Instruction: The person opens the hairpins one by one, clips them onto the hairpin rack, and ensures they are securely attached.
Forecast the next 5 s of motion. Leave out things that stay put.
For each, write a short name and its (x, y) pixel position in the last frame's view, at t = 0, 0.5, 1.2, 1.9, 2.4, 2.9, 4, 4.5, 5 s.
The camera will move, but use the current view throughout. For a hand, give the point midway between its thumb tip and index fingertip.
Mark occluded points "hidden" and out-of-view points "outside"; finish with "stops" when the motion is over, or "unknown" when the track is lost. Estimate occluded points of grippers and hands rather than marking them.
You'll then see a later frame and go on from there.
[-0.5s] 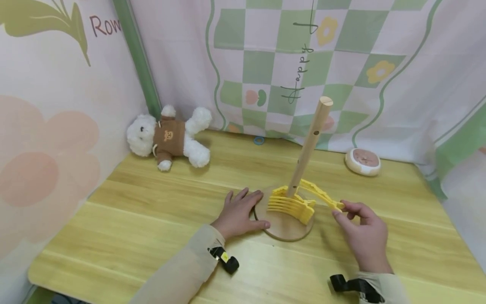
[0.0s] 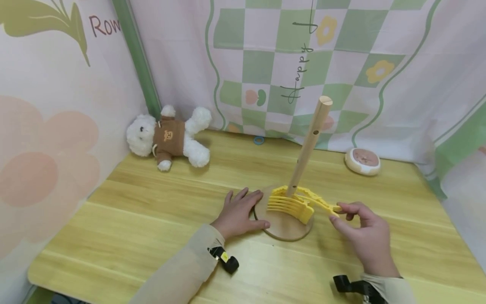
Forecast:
right hand: (344, 212) (338, 211) (331, 207) (328, 204) (324, 200) (320, 202) stops

